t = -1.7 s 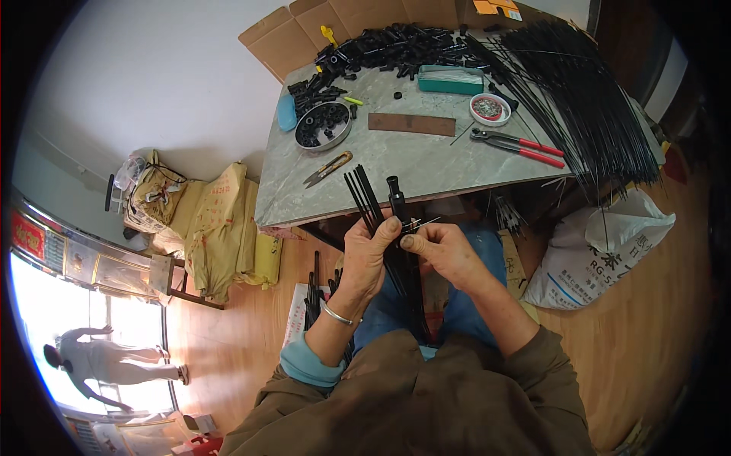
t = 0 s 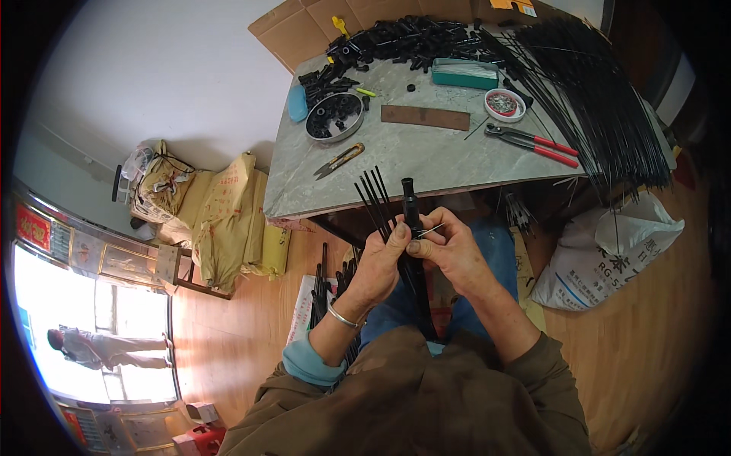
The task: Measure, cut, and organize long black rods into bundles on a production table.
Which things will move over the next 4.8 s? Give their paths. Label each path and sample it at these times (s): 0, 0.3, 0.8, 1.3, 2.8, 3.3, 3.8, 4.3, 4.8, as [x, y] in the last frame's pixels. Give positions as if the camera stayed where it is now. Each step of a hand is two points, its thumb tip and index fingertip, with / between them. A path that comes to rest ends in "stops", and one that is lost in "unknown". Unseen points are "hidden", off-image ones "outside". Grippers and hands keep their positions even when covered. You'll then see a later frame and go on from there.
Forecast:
bundle of black umbrella ribs with plastic hub: [409, 256] [408, 254] [415, 252] [410, 250] [404, 240] [407, 240] [408, 240] [411, 243] [415, 243]
left hand: [401, 221]/[423, 220] [400, 218]/[421, 218] [407, 215]/[428, 217] [407, 213]/[425, 218] [394, 202]/[417, 208] [400, 204]/[421, 208] [406, 204]/[419, 204] [408, 209]/[424, 207] [409, 206]/[429, 205]
right hand: [407, 247]/[419, 230] [409, 243]/[419, 225] [412, 241]/[420, 220] [407, 238]/[414, 217] [422, 232]/[429, 217] [416, 228]/[423, 215] [419, 227]/[426, 237] [419, 231]/[426, 237] [423, 228]/[425, 208]

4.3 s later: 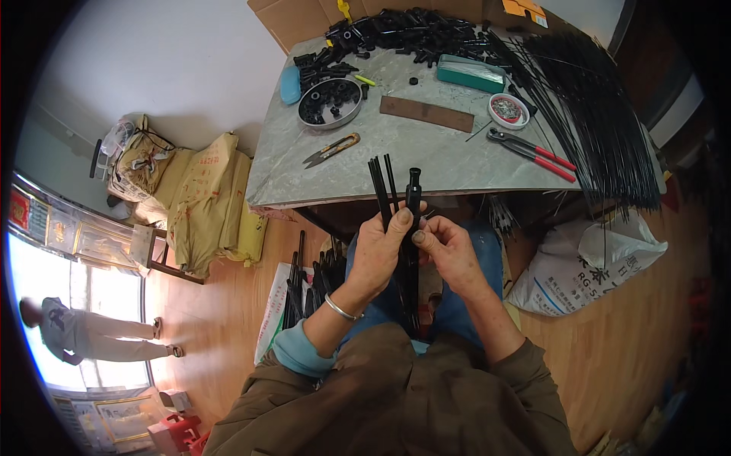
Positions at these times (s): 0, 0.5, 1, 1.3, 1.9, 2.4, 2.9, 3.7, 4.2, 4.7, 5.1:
red-handled pincers: [531, 152] [531, 152] [531, 152] [531, 152] [531, 152] [531, 152] [531, 152] [530, 158] [487, 242] [479, 240] [480, 254]
left hand: [407, 211]/[421, 208] [408, 207]/[426, 206] [414, 210]/[425, 208] [416, 211]/[426, 209] [411, 211]/[426, 211] [416, 210]/[432, 215] [412, 205]/[427, 210] [403, 208]/[421, 220] [409, 199]/[423, 218] [417, 205]/[425, 218] [407, 205]/[427, 224]
right hand: [413, 233]/[420, 239] [419, 230]/[421, 209] [416, 233]/[414, 211] [414, 227]/[416, 219] [411, 235]/[425, 229] [411, 233]/[428, 230] [430, 223]/[436, 214] [530, 159]/[538, 157] [501, 248]/[511, 236] [500, 249]/[497, 241] [490, 282]/[487, 256]

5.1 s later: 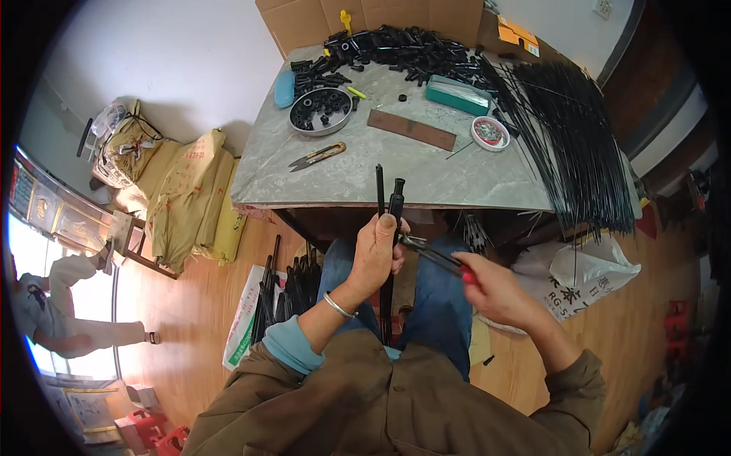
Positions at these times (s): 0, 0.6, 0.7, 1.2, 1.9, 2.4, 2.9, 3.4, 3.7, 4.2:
red-handled pincers: [452, 266] [446, 293] [452, 301] [453, 301] [453, 298] [437, 299] [470, 264] [472, 243] [471, 244] [467, 253]
left hand: [387, 213]/[403, 233] [398, 216]/[410, 239] [400, 217]/[410, 241] [401, 221]/[414, 238] [401, 221]/[418, 246] [397, 216]/[415, 240] [411, 221]/[420, 238] [395, 207]/[409, 238] [398, 208]/[411, 238] [398, 212]/[412, 237]
right hand: [461, 292]/[459, 267] [462, 309]/[463, 315] [457, 324]/[457, 328] [464, 324]/[454, 325] [455, 312]/[441, 319] [428, 310]/[433, 329] [484, 280]/[494, 276] [500, 259]/[504, 241] [499, 255]/[500, 242] [487, 266]/[491, 255]

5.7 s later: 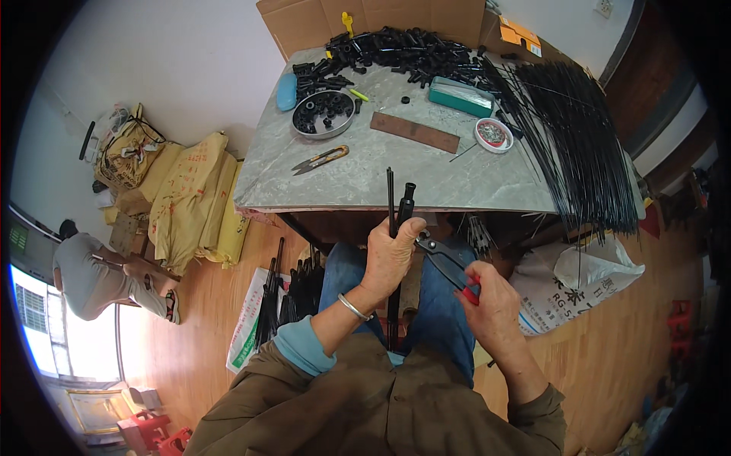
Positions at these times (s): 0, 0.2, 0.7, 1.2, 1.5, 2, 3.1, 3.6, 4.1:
red-handled pincers: [457, 276] [446, 285] [445, 302] [456, 310] [457, 283] [459, 284] [451, 299] [452, 297] [442, 289]
left hand: [421, 219]/[414, 236] [410, 219]/[411, 232] [391, 212]/[411, 235] [410, 221]/[424, 248] [400, 217]/[414, 242] [399, 221]/[412, 242] [403, 221]/[417, 245] [403, 217]/[424, 251] [408, 205]/[426, 237]
right hand: [463, 293]/[472, 274] [444, 310]/[445, 300] [447, 322]/[444, 319] [459, 333]/[460, 330] [469, 301]/[466, 283] [467, 300]/[466, 285] [453, 318]/[445, 315] [450, 315]/[436, 312] [432, 294]/[433, 316]

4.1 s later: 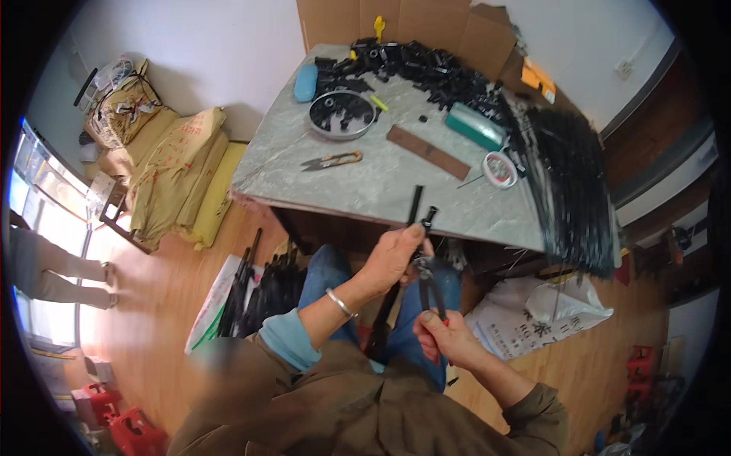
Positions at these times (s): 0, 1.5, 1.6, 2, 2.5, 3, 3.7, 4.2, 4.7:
bundle of black umbrella ribs with plastic hub: [400, 269] [399, 270] [394, 274] [391, 278] [390, 279] [383, 277] [390, 278] stops
red-handled pincers: [434, 308] [458, 234] [454, 238] [455, 239] [451, 231] [435, 252] [441, 252] stops
left hand: [418, 224]/[426, 257] [410, 229]/[426, 238] [408, 231]/[425, 238] [409, 240]/[419, 251] [403, 238]/[423, 241] [397, 231]/[414, 242] [404, 232]/[418, 243] stops
right hand: [425, 312]/[422, 333] [441, 236]/[433, 245] [437, 240]/[427, 246] [427, 239]/[419, 244] [433, 230]/[427, 235] [413, 254]/[406, 257] [419, 251]/[412, 252] stops

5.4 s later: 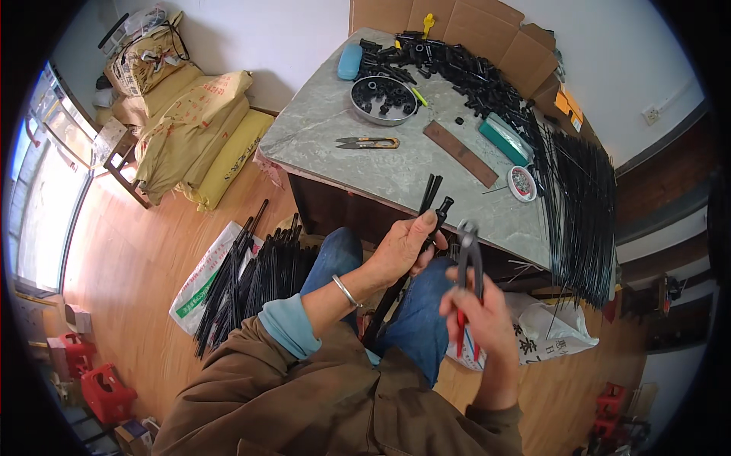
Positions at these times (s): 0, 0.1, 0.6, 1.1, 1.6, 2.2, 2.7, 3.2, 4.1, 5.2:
bundle of black umbrella ribs with plastic hub: [409, 263] [408, 261] [425, 273] [418, 268] [423, 268] [378, 171] [453, 297] [422, 292] [411, 286] [413, 255]
red-handled pincers: [469, 287] [463, 312] [466, 324] [466, 320] [478, 311] [494, 213] stops
left hand: [431, 212]/[440, 249] [434, 212]/[441, 250] [453, 226]/[453, 272] [444, 218]/[445, 258] [454, 225]/[451, 260] [391, 121]/[388, 151] [372, 227]/[395, 252] [455, 268]/[460, 259] [451, 246]/[439, 262] [449, 195]/[446, 206]
right hand: [457, 293]/[450, 281] [451, 316]/[444, 304] [457, 327]/[442, 321] [457, 320]/[446, 311] [464, 315]/[463, 308] [482, 217]/[498, 206] [523, 318]/[510, 310] [412, 271]/[420, 266] [432, 267]/[433, 259] [424, 238]/[423, 234]

